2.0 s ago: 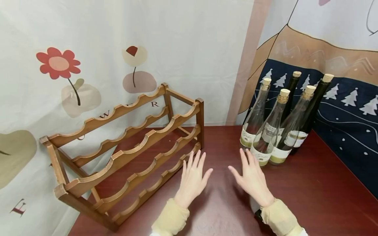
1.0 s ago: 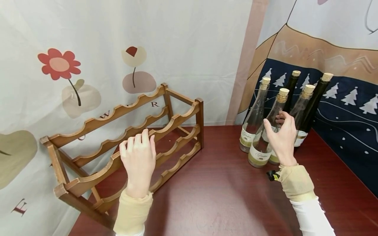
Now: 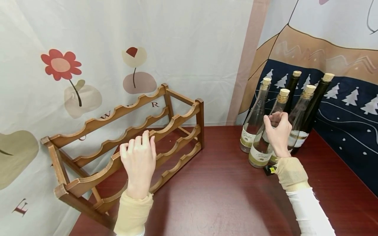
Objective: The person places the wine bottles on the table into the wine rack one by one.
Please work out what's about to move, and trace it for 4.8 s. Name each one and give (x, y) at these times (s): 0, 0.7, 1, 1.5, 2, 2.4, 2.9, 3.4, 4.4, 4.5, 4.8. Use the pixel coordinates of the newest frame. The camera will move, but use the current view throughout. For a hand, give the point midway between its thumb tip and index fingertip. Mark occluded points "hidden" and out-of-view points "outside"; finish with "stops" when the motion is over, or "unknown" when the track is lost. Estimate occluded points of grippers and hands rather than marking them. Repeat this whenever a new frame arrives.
clear corked wine bottle with white and green label: (268, 133) (268, 134) (269, 134) (271, 134) (272, 137) (271, 142) (266, 148) (259, 150) (251, 153) (248, 152) (243, 150)
left hand: (144, 134) (144, 133) (143, 133) (144, 133) (146, 133) (169, 135) (204, 152) (221, 163) (223, 164) (221, 163) (217, 161)
right hand: (265, 116) (265, 118) (268, 118) (272, 117) (276, 119) (277, 125) (275, 132) (270, 136) (266, 137) (263, 135) (255, 133)

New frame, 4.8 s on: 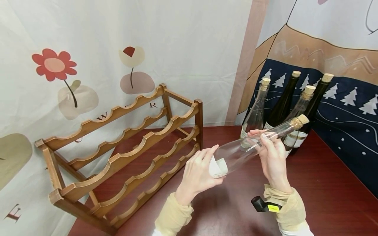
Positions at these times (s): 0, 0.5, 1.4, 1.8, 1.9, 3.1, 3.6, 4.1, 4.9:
clear corked wine bottle with white and green label: (243, 151) (239, 152) (238, 154) (238, 160) (238, 161) (238, 159) (234, 157) (229, 156) (221, 156)
left hand: (216, 163) (211, 162) (207, 162) (209, 164) (209, 164) (170, 139) (143, 139) stops
right hand: (255, 134) (251, 149) (247, 148) (246, 153) (247, 154) (255, 162) (250, 162) (244, 162) (234, 164)

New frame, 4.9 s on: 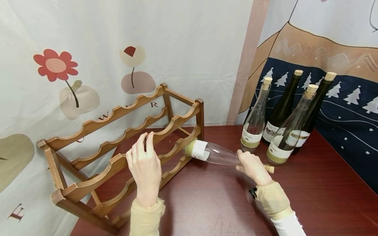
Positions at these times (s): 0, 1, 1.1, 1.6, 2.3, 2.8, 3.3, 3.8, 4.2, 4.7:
clear corked wine bottle with white and green label: (222, 156) (210, 157) (208, 157) (198, 153) (190, 148) (185, 146) stops
right hand: (235, 163) (219, 168) (217, 168) (207, 165) (198, 161) (193, 159) (191, 157) (191, 157) (190, 157) (193, 158)

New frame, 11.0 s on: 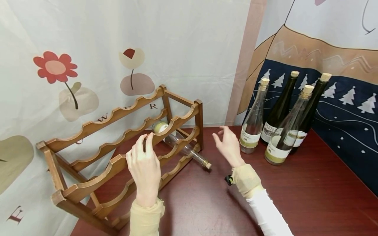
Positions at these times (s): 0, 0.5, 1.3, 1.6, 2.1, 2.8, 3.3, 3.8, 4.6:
clear corked wine bottle with white and green label: (253, 119) (253, 119) (253, 119) (254, 119) (255, 121) (260, 125) (265, 132) (267, 140) (261, 149)
left hand: (144, 140) (144, 140) (144, 140) (144, 141) (144, 140) (144, 140) (150, 139) (182, 141) (211, 158)
right hand: (212, 131) (250, 104) (249, 96) (250, 97) (254, 99) (266, 101) (278, 110) (286, 122) (287, 132)

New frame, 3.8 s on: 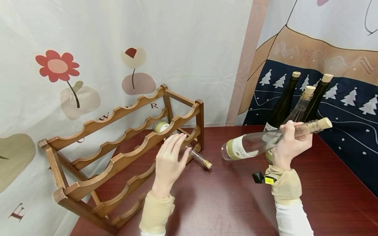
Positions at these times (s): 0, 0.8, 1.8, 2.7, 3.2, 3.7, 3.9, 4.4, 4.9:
clear corked wine bottle with white and green label: (268, 140) (262, 149) (253, 153) (249, 153) (239, 147) (235, 149) (235, 150) (235, 156) (237, 158)
left hand: (183, 141) (212, 158) (218, 164) (213, 164) (203, 159) (198, 158) (199, 158) stops
right hand: (287, 122) (288, 132) (281, 134) (275, 133) (258, 135) (257, 147) (252, 147) (247, 157) (253, 163)

